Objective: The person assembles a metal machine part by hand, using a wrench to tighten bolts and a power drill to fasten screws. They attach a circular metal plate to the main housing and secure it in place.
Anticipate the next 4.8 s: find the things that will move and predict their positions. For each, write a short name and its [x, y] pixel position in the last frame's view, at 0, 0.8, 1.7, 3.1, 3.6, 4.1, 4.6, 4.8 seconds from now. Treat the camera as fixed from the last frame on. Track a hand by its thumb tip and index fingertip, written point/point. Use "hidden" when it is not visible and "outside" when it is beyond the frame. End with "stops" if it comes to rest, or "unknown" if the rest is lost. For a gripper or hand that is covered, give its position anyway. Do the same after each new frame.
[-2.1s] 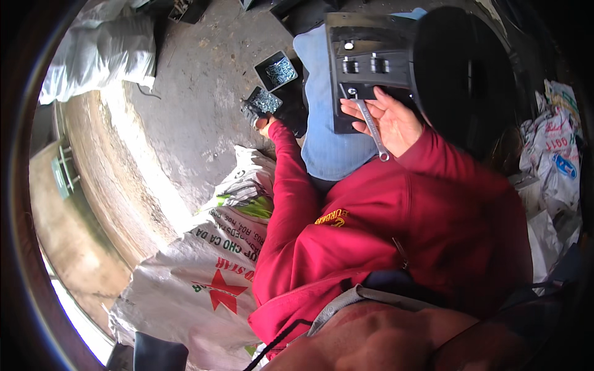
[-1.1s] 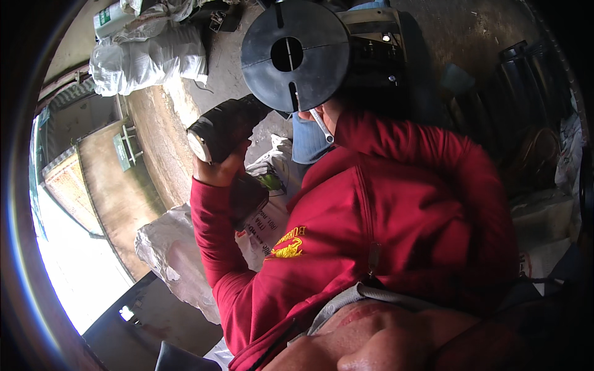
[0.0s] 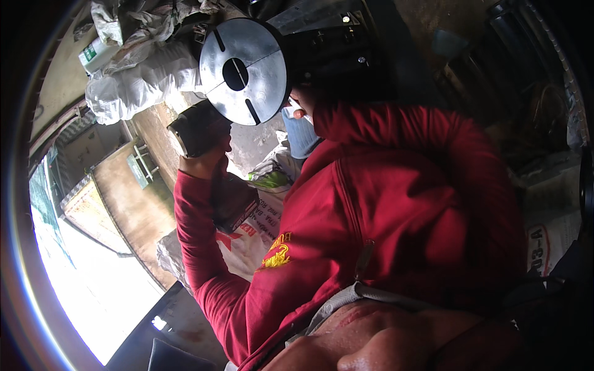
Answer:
black cordless power drill: [202, 132] [200, 145] [203, 143] [203, 130] [200, 134] [201, 129] [199, 122] [199, 123]
silver combination wrench: [293, 106] hidden [266, 58] [268, 71] [269, 72] [262, 76] [261, 81] [263, 82]
black machine housing with circular plate: [302, 67] [329, 56] [291, 76] [317, 99] [318, 102] [314, 105] [313, 108] [314, 110]
left hand: [229, 144]/[227, 134] [215, 155]/[211, 139] [209, 158]/[200, 143] [208, 136]/[202, 104] [205, 141]/[198, 105] [203, 130]/[204, 104] [201, 134]/[202, 107] [198, 133]/[197, 107]
right hand: [272, 84]/[268, 88] [310, 126]/[293, 124] [266, 45]/[265, 48] [276, 61]/[264, 71] [268, 67]/[259, 72] [266, 66]/[260, 74] [268, 68]/[263, 76] [269, 73]/[261, 77]

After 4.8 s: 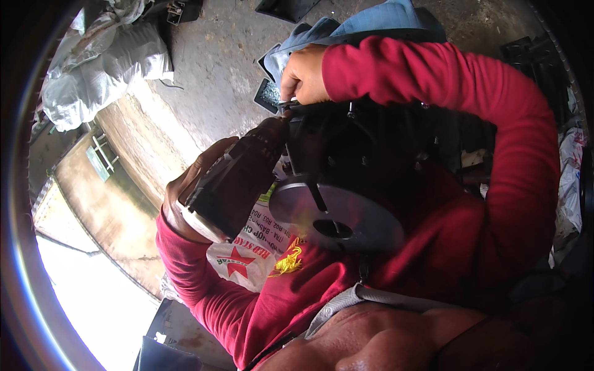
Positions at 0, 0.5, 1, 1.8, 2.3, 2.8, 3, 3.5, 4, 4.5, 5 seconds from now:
black cordless power drill: [234, 181] [180, 164] [213, 117] [293, 161] [319, 170] [313, 127] [189, 70] [268, 239] [302, 209] [333, 179] [382, 169]
silver combination wrench: [289, 105] [394, 51] [400, 78] hidden hidden hidden [431, 41] [398, 128] [383, 115] [384, 122] [376, 126]
black machine housing with circular plate: [353, 153] [348, 138] [370, 130] [401, 111] [401, 102] [406, 132] [382, 114] [382, 114] [382, 114] [377, 108] [381, 92]
left hand: [231, 192]/[229, 159] [196, 185]/[190, 155] [192, 161]/[185, 129] [191, 151]/[183, 116] [192, 138]/[185, 101] [204, 138]/[194, 98] [212, 174]/[198, 136] [280, 248]/[273, 226] [314, 232]/[307, 202] [360, 196]/[340, 159] [389, 196]/[386, 150]
right hand: [300, 96]/[284, 97] [395, 54]/[381, 48] [419, 81]/[401, 76] [424, 79]/[405, 73] [418, 76]/[397, 69] [410, 66]/[391, 58] [441, 43]/[423, 33] [404, 111]/[399, 100] [389, 95]/[384, 86] [409, 91]/[388, 95] [404, 96]/[384, 98]

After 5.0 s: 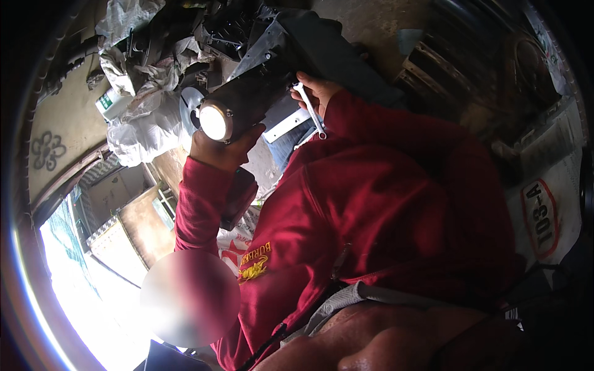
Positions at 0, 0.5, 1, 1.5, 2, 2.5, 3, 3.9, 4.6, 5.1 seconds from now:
black cordless power drill: [234, 109] [239, 115] [237, 117] [264, 167] [233, 179] [296, 154] [307, 150] [300, 141] [258, 155] [258, 155]
silver combination wrench: [310, 110] [314, 110] [315, 107] [334, 96] [315, 133] stops
black machine housing with circular plate: [267, 79] [269, 79] [264, 81] [255, 86] [264, 87] [274, 82] [268, 82] [296, 64] [277, 76] [261, 89]
left hand: [259, 130]/[240, 100] [264, 132]/[246, 102] [269, 132]/[250, 106] [274, 182]/[270, 160] [239, 198]/[235, 174] [274, 150]/[283, 145] [289, 151]/[292, 156] [279, 150]/[280, 159] [177, 237]/[169, 225] [177, 143]/[182, 132]
right hand: [297, 74]/[296, 85] [298, 75]/[297, 86] [299, 73]/[297, 83] [319, 87]/[313, 87] [259, 86]/[240, 57] [272, 69]/[257, 51] [280, 55]/[252, 24] [310, 33]/[288, 18] [295, 56]/[267, 29] [263, 85]/[239, 77]

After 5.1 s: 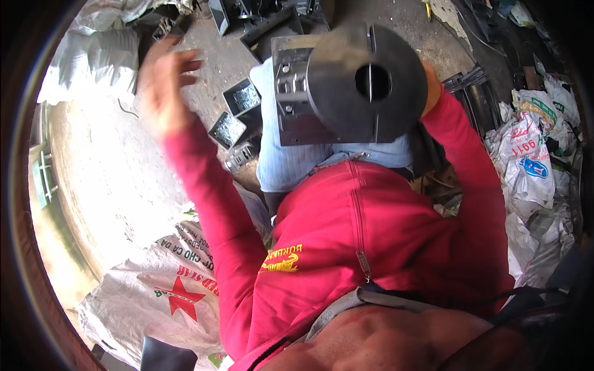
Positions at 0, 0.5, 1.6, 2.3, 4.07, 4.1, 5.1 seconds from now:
black machine housing with circular plate: [343, 88] [331, 102] [337, 119] [334, 114] [365, 138] [365, 138] [333, 104]
silver combination wrench: hidden [404, 121] [392, 125] [391, 116] hidden hidden [237, 147]
left hand: [177, 70]/[187, 59] [245, 64]/[251, 46] [272, 102]/[272, 82] [287, 96]/[267, 72] [354, 72]/[357, 62] [347, 65]/[350, 56] [234, 138]/[242, 137]
right hand: [379, 94]/[372, 67] [374, 130]/[357, 131] [352, 125]/[352, 107] [351, 124]/[349, 101] [356, 101]/[323, 41] [357, 100]/[326, 43] [369, 111]/[352, 68]

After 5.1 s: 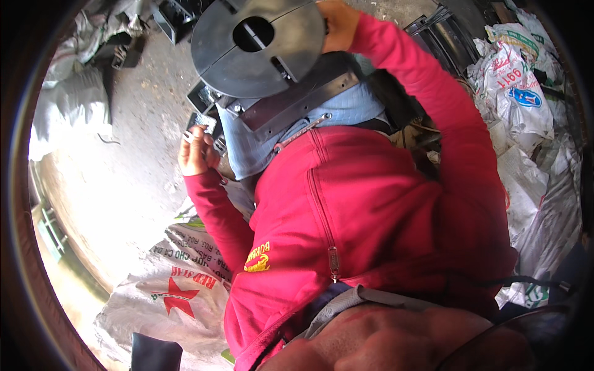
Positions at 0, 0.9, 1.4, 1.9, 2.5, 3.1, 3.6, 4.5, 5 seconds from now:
black machine housing with circular plate: [274, 70] [268, 54] [300, 65] [293, 71] [283, 81] [277, 73] [277, 78] [276, 69] [278, 69]
silver combination wrench: [197, 139] [225, 19] [269, 49] [285, 102] [185, 135] [176, 140] [165, 149] [255, 96] [259, 98]
left hand: [191, 132]/[200, 128] [247, 29]/[230, 17] [308, 52]/[311, 30] [287, 94]/[285, 74] [188, 131]/[190, 134] [213, 126]/[209, 127] [173, 127]/[173, 122] [260, 85]/[254, 70] [261, 81]/[255, 71]
right hand: [302, 61]/[279, 28] [321, 82]/[311, 62] [323, 74]/[303, 63] [336, 63]/[330, 40] [298, 79]/[289, 61] [295, 84]/[290, 64] [289, 83]/[284, 63] [287, 89]/[275, 57] [287, 88]/[273, 58]

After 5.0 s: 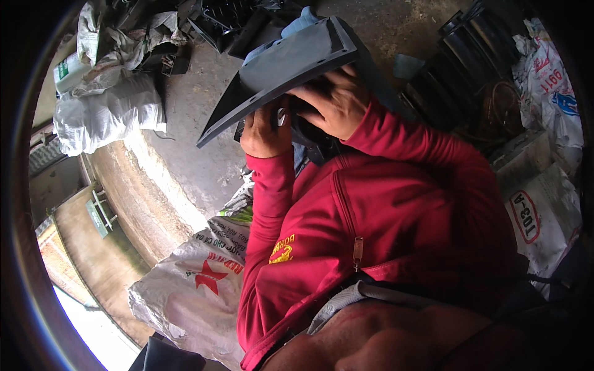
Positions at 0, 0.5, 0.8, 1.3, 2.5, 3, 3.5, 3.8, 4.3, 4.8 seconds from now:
silver combination wrench: [280, 118] [288, 114] [289, 114] [293, 132] [289, 124] [290, 134] [278, 139] [285, 134] [289, 136] [289, 127]
left hand: [282, 103]/[274, 95] [288, 106]/[279, 91] [288, 105]/[281, 94] [292, 120]/[281, 96] [292, 116]/[279, 97] [294, 121]/[279, 100] [294, 131]/[281, 102] [295, 123]/[276, 99] [295, 126]/[279, 101] [297, 117]/[278, 95]

